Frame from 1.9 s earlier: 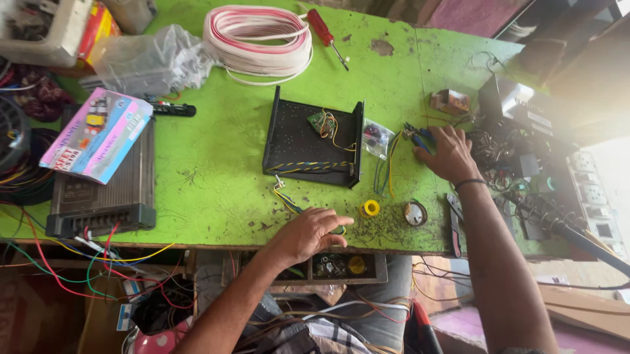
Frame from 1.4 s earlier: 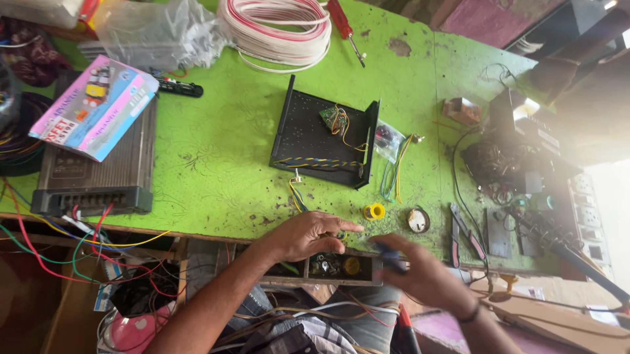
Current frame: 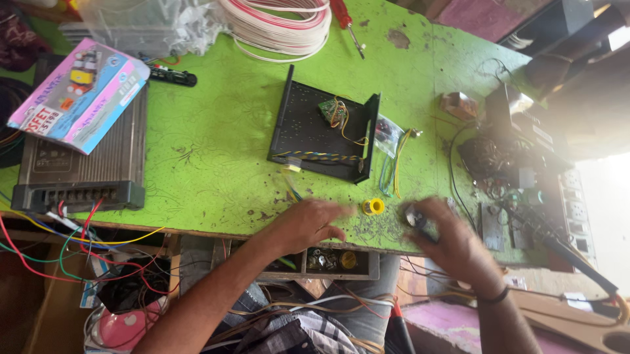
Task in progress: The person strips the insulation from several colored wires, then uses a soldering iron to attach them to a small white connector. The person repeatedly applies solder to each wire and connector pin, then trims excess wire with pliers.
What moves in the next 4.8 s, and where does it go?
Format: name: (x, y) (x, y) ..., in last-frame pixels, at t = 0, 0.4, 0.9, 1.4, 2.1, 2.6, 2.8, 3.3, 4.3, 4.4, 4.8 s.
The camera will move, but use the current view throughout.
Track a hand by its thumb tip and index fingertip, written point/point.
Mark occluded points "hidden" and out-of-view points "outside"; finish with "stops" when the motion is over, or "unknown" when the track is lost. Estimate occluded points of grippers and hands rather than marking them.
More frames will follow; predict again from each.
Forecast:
blue-handled wire cutters: (421, 224) (409, 159) (557, 178) (454, 246) (395, 292) (437, 294) (460, 306) (379, 286) (402, 287) (404, 300) (386, 275)
small connector with yellow, green and blue wires: (394, 162) (398, 159) (449, 158) (351, 244) (338, 234) (353, 234) (354, 237) (324, 233) (324, 270) (352, 297) (344, 289)
left hand: (348, 239)/(354, 209) (349, 221)/(342, 184) (406, 153)/(400, 119) (351, 212)/(367, 220) (318, 204)/(348, 206) (313, 200)/(336, 208) (330, 198)/(345, 213) (270, 187)/(299, 182) (328, 286)/(311, 237) (365, 348)/(358, 284) (352, 302)/(367, 268)
right hand: (406, 235)/(410, 209) (394, 157)/(408, 149) (522, 182)/(527, 161) (426, 253)/(426, 240) (362, 291)/(367, 275) (424, 292)/(416, 290) (451, 314)/(435, 310) (353, 281)/(353, 265) (366, 301)/(373, 281) (366, 312)/(370, 289) (359, 287)/(361, 269)

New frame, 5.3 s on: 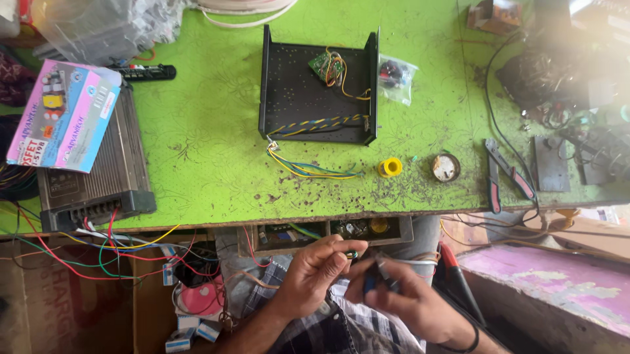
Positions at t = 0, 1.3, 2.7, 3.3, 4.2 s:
blue-handled wire cutters: (377, 276) (466, 157) (459, 97) stops
small connector with yellow, green and blue wires: (352, 257) (338, 240) (354, 239) (355, 234) (345, 240)
left hand: (343, 257)/(360, 251) (326, 252)/(342, 235) (349, 244)/(356, 222) (346, 240)/(352, 221) (351, 245)/(345, 234)
right hand: (369, 293)/(354, 277) (441, 148)/(447, 142) (362, 259)/(363, 236) (356, 248)/(363, 237) (367, 248)/(361, 233)

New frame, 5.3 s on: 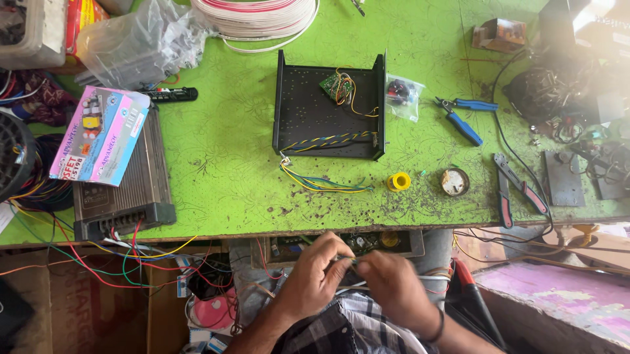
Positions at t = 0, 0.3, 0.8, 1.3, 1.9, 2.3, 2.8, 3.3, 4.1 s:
small connector with yellow, green and blue wires: (352, 263) (350, 262) (348, 264) (343, 257) (336, 195) (332, 196) (331, 197) (329, 199) (335, 204)
left hand: (351, 261)/(349, 258) (349, 261)/(347, 256) (352, 259)/(346, 257) (348, 257)/(344, 252) (334, 192)/(335, 193) (334, 202)/(336, 200) (331, 203)/(330, 203) (337, 203)/(337, 202) (341, 201)/(337, 203)
right hand: (359, 265)/(365, 270) (358, 263)/(355, 272) (355, 272)/(350, 267) (357, 267)/(355, 257) (343, 204)/(351, 192) (347, 195)/(344, 215) (345, 195)/(339, 215) (347, 196)/(340, 218) (350, 204)/(345, 216)

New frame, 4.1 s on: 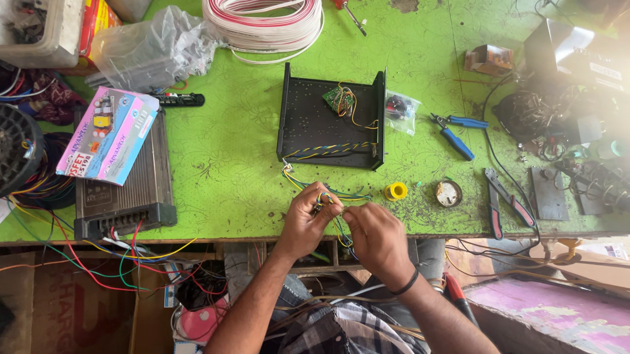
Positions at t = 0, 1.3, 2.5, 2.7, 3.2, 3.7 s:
left hand: (342, 207)/(338, 209) (344, 217)/(341, 213) (345, 213)/(338, 215) (346, 215)/(343, 214) (347, 212)/(339, 212) (349, 222)/(342, 217)
right hand: (351, 210)/(345, 222) (350, 211)/(344, 228) (359, 218)/(357, 236) (359, 215)/(361, 232) (358, 224)/(362, 206) (355, 210)/(350, 228)

